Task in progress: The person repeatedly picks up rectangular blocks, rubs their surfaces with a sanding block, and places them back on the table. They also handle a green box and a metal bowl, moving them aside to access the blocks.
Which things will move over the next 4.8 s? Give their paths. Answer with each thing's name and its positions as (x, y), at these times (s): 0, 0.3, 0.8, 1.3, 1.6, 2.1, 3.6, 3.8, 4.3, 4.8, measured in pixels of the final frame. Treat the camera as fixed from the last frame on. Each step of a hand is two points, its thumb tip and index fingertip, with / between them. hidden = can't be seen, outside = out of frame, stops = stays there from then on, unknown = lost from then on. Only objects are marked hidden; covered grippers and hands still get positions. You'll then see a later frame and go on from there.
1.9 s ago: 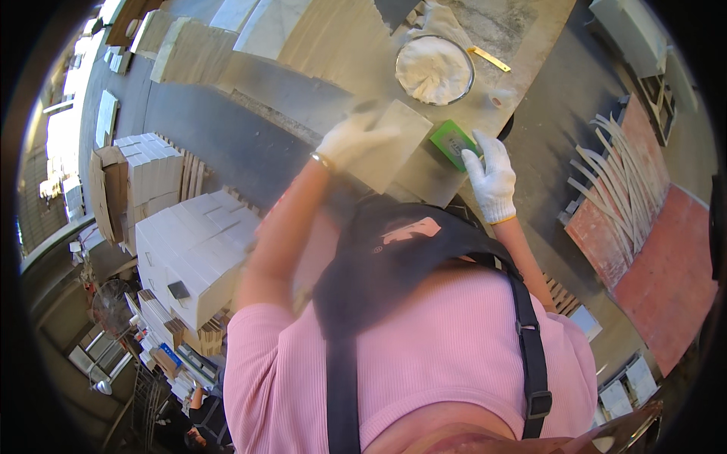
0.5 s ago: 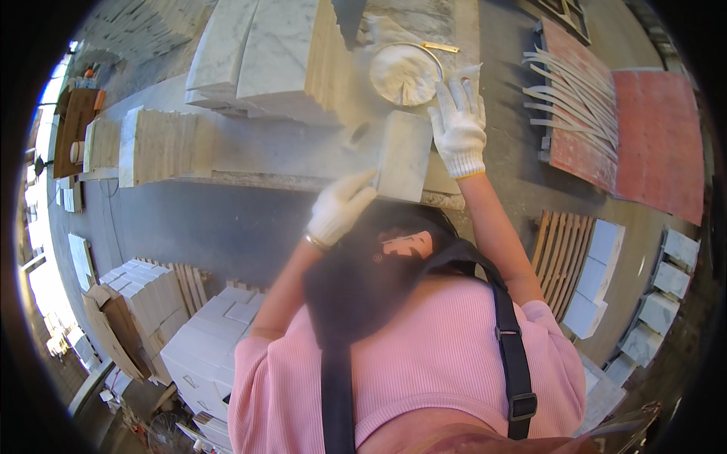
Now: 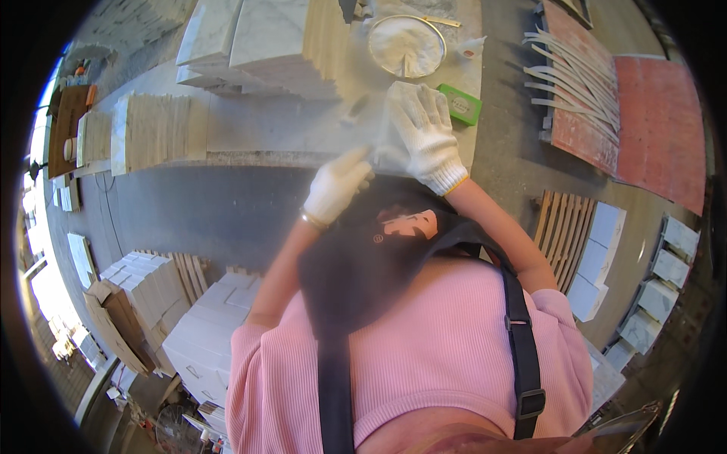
white marble tile: (403, 127) (403, 127) (410, 128) (409, 129) (407, 128) (335, 153) (277, 133) (277, 131) (280, 140) (280, 140)
left hand: (365, 166)/(368, 151) (357, 161)/(359, 146) (380, 153)/(376, 139) (403, 156)/(376, 129) (401, 153)/(382, 133) (324, 174)/(324, 157) (292, 157)/(267, 144) (296, 159)/(270, 144) (335, 120)/(324, 116) (356, 99)/(333, 108)
right hand: (385, 145)/(393, 98) (434, 165)/(448, 120) (432, 168)/(431, 145) (432, 169)/(431, 145) (429, 172)/(425, 149) (447, 167)/(442, 145) (459, 142)/(457, 123) (460, 142)/(460, 122) (438, 128)/(440, 101) (434, 117)/(432, 94)

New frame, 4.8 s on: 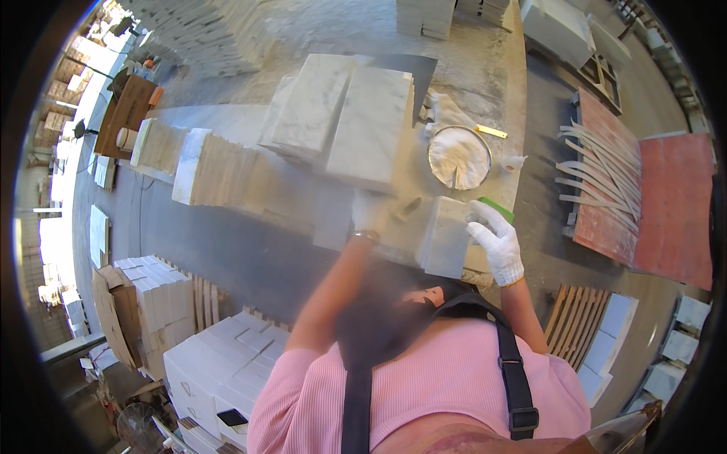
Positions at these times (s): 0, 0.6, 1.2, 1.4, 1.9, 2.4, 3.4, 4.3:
left hand: (407, 194)/(385, 197) (411, 200)/(394, 198) (412, 171)/(390, 162) (408, 172)/(387, 160) (326, 177)/(317, 176) (333, 182)/(324, 178) (340, 182)/(338, 181) (314, 178)/(301, 174)
right hand: (472, 226)/(474, 204) (475, 211)/(474, 189) (473, 195)/(470, 170) (480, 200)/(479, 174) (409, 219)/(401, 205) (360, 196)/(372, 194) (380, 193)/(396, 196) (364, 219)/(380, 201)

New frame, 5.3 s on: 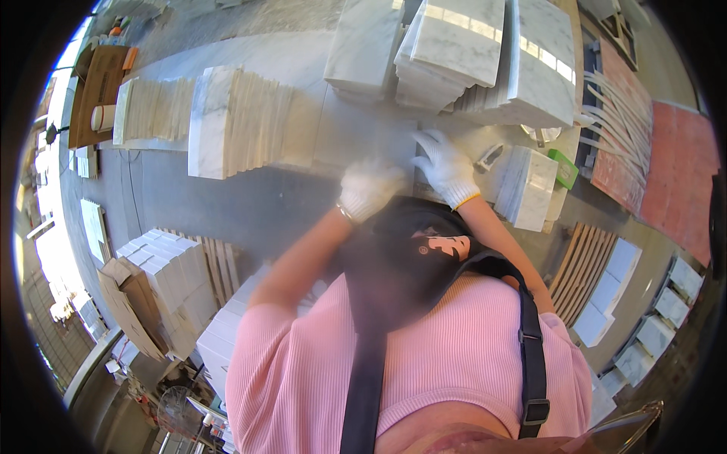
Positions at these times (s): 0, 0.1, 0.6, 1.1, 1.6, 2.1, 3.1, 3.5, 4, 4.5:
white marble tile: (394, 157) (394, 157) (395, 152) (390, 143) stops
white marble tile: (535, 191) (535, 191) (535, 191) (535, 191) (535, 191) (535, 191) (535, 191) (532, 190) (540, 212) (520, 258)
left hand: (393, 182)/(390, 176) (365, 166)/(363, 159) (390, 188)/(378, 155) (392, 172)/(408, 148) (426, 200)/(420, 174) (466, 203)/(459, 183) (469, 208)/(453, 187) (496, 221)/(477, 197) (506, 224)/(496, 198) (507, 257)/(512, 228)
right hand: (415, 162)/(415, 135) (419, 166)/(418, 141) (467, 181)/(474, 155) (548, 196)/(562, 177) (510, 206)/(515, 174) (543, 220)/(548, 201) (529, 218)/(525, 201) (517, 223)/(524, 199) (535, 244)/(530, 222) (548, 230)/(544, 221)

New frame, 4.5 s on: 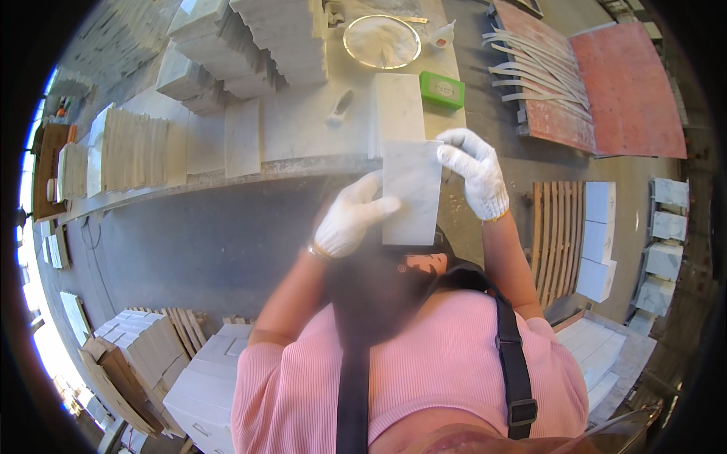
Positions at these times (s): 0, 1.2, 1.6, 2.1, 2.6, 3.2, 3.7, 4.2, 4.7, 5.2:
white marble tile: (410, 193) (236, 138) (236, 132) (240, 139) (240, 139) (240, 139) (240, 139) hidden hidden hidden
white marble tile: (400, 110) (400, 110) (400, 110) (400, 110) (398, 121) (399, 164) (388, 174) (236, 144) (238, 133) (238, 133)
grey-veined marble tile: hidden hidden hidden hidden hidden (416, 95) (416, 95) (416, 95) (416, 95) (391, 119)
left hand: (398, 201)/(402, 173) (256, 142)/(214, 124) (260, 144)/(215, 118) (359, 167)/(355, 154) (373, 189)/(369, 164) (394, 191)/(387, 179) (375, 201)/(370, 181) (221, 159)/(221, 150) (276, 145)/(265, 137) (384, 147)/(368, 135)
right hand: (442, 150)/(437, 146) (470, 160)/(462, 154) (444, 158)/(436, 152) (429, 143)/(422, 137) (432, 156)/(421, 153) (419, 199)/(417, 194) (413, 199)/(408, 196) (438, 175)/(431, 174) (427, 164)/(423, 149) (413, 178)/(413, 149)

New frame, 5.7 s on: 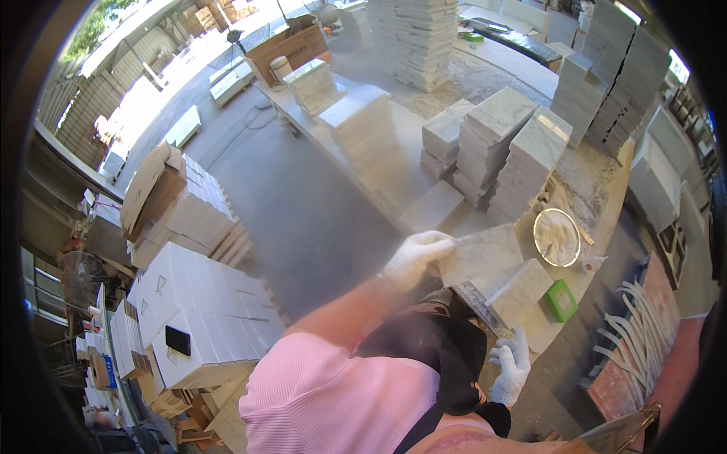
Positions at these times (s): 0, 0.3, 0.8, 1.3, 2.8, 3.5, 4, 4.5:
grey-veined marble tile: (479, 254) (355, 119) (355, 104) (349, 112) (386, 147) (368, 127) (342, 100) (332, 88)
stack of marble tiles: (370, 136) (370, 136) (370, 136) (370, 136) (381, 156) (366, 139) (342, 109) (338, 101)
left hand: (447, 243)/(452, 245) (323, 122)/(331, 126) (332, 96)/(323, 109) (302, 145)/(301, 150) (375, 210)/(381, 208) (353, 174)/(357, 174) (345, 159)/(342, 161) (328, 160)/(338, 159)
right hand: (504, 349)/(519, 329) (505, 352)/(517, 334) (515, 362)/(525, 346) (578, 351)/(581, 333) (389, 172)/(388, 162) (388, 170)/(392, 164) (353, 125)/(361, 121) (365, 144)/(368, 149)

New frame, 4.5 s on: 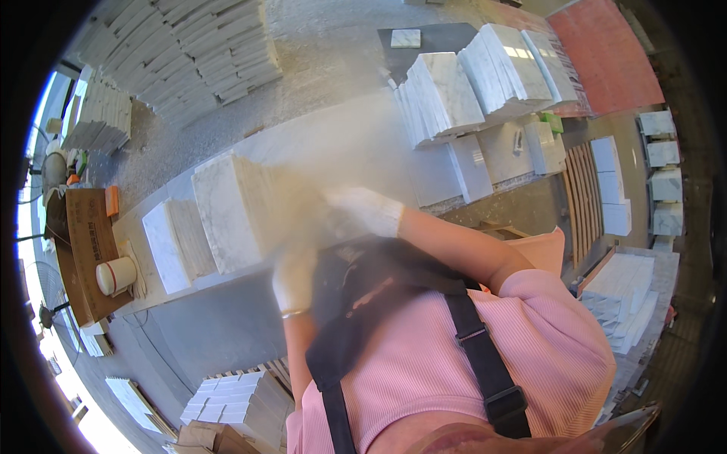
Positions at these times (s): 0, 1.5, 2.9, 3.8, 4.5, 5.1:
grey-veined marble tile: (227, 212) (204, 222) stops
white marble tile: (542, 148) (542, 148) (542, 148) (542, 147) (579, 176) (580, 179)
left hand: (303, 253)/(299, 239) (455, 186)/(443, 180) (517, 174)/(505, 174) (534, 162)/(522, 161) (565, 189)/(561, 187) (573, 178)/(567, 171)
right hand: (330, 199)/(320, 196) (529, 162)/(532, 145) (547, 190)/(542, 174) (549, 175)/(536, 164) (582, 191)/(573, 180) (579, 191)/(572, 181)

